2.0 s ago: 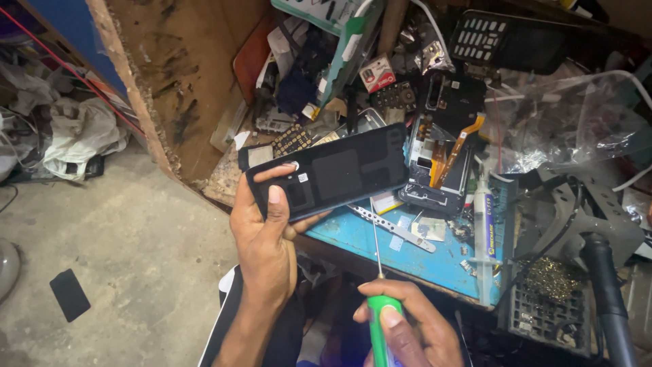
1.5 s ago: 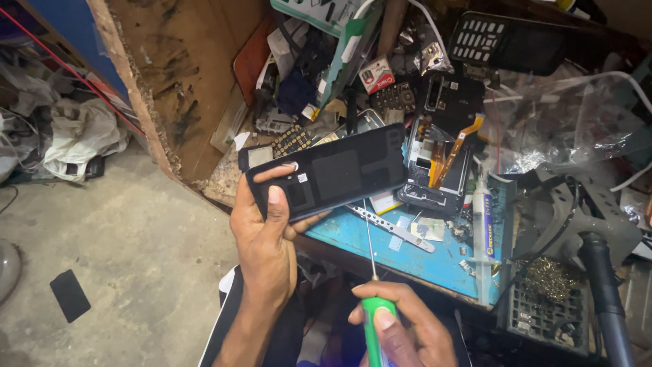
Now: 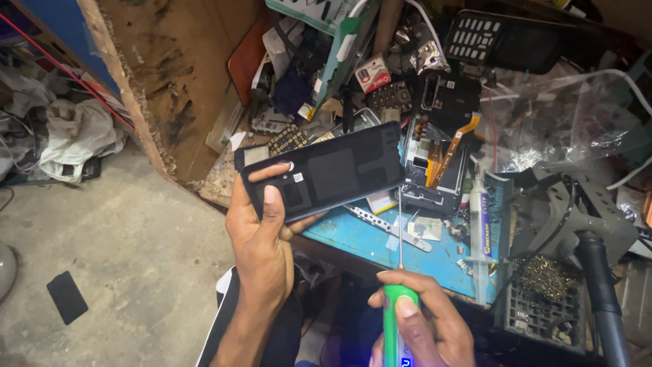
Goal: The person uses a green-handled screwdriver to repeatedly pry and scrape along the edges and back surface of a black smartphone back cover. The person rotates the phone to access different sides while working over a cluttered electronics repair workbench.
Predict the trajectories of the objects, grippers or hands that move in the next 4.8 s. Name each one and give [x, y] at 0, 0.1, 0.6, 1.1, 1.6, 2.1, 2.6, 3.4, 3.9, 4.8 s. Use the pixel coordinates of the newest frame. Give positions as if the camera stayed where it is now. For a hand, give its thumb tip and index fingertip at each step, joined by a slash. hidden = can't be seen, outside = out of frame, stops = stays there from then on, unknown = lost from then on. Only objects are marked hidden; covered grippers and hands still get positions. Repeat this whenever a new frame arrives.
black smartphone back cover: [325, 171] [325, 170] [326, 171] [340, 182] [346, 193] [351, 170] [431, 237] [432, 242] [423, 241] [316, 169]
green-handled electric screwdriver: [401, 308] [401, 308] [356, 322] [340, 323] [338, 323] [346, 331] [416, 303] [423, 308] [419, 307] [348, 326]
left hand: [270, 184]/[282, 169] [272, 183]/[281, 165] [279, 188]/[294, 183] [304, 197]/[312, 206] [292, 191]/[302, 209] [273, 175]/[291, 197] [375, 236]/[371, 254] [295, 191]/[247, 161] [360, 229]/[371, 194] [253, 177]/[285, 172]
right hand: [404, 302]/[392, 280] [404, 300]/[392, 276] [349, 323]/[334, 293] [326, 325]/[315, 292] [334, 329]/[321, 292] [339, 347]/[354, 278] [416, 323]/[419, 258] [420, 318]/[426, 262] [419, 323]/[419, 265] [342, 329]/[329, 282]

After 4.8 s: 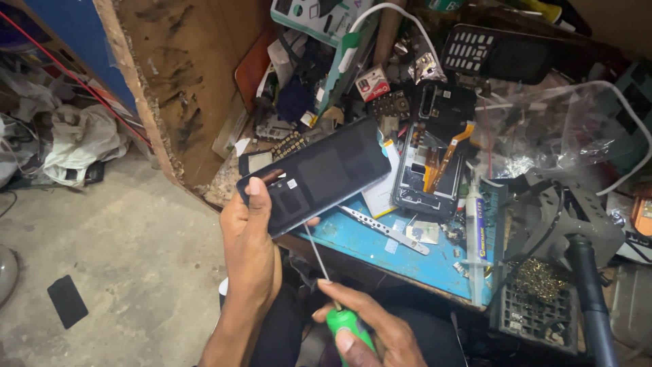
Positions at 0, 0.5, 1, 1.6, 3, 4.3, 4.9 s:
black smartphone back cover: [315, 175] [318, 181] [318, 181] [318, 182] [332, 206] [389, 244] [387, 244]
green-handled electric screwdriver: [347, 330] [338, 334] [337, 336] [339, 336] [348, 329] [409, 313] [409, 313]
left hand: [254, 184]/[284, 178] [252, 184]/[282, 179] [254, 183]/[282, 180] [253, 185]/[281, 180] [284, 189]/[289, 203] [277, 193]/[282, 201] [326, 209]/[334, 204]
right hand: [341, 334]/[328, 287] [331, 335]/[320, 290] [329, 338]/[314, 298] [333, 337]/[318, 298] [341, 341]/[337, 283] [410, 324]/[406, 268] [408, 325]/[409, 268]

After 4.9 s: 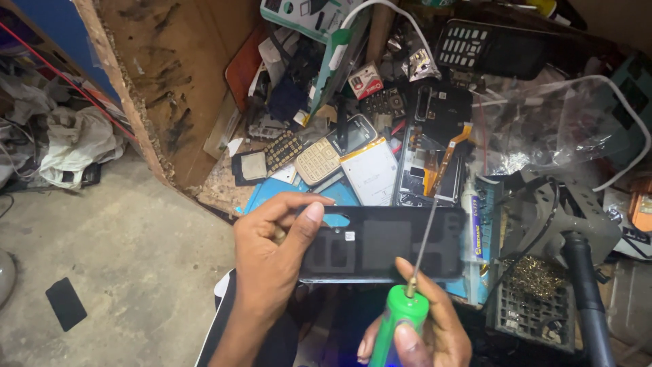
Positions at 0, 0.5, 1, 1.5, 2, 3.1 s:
black smartphone back cover: [381, 244] [358, 225] [333, 210] [349, 219] [367, 224] [347, 208]
green-handled electric screwdriver: [404, 312] [370, 326] [343, 334] [367, 320] [381, 314] [395, 306]
left hand: [319, 210]/[327, 204] [293, 201]/[302, 202] [246, 189]/[274, 191] [259, 193]/[289, 197] [307, 208]/[306, 203] [315, 211]/[326, 192]
right hand: [403, 325]/[404, 267] [363, 340]/[363, 281] [333, 348]/[336, 288] [364, 332]/[367, 268] [375, 328]/[385, 265] [396, 321]/[405, 260]

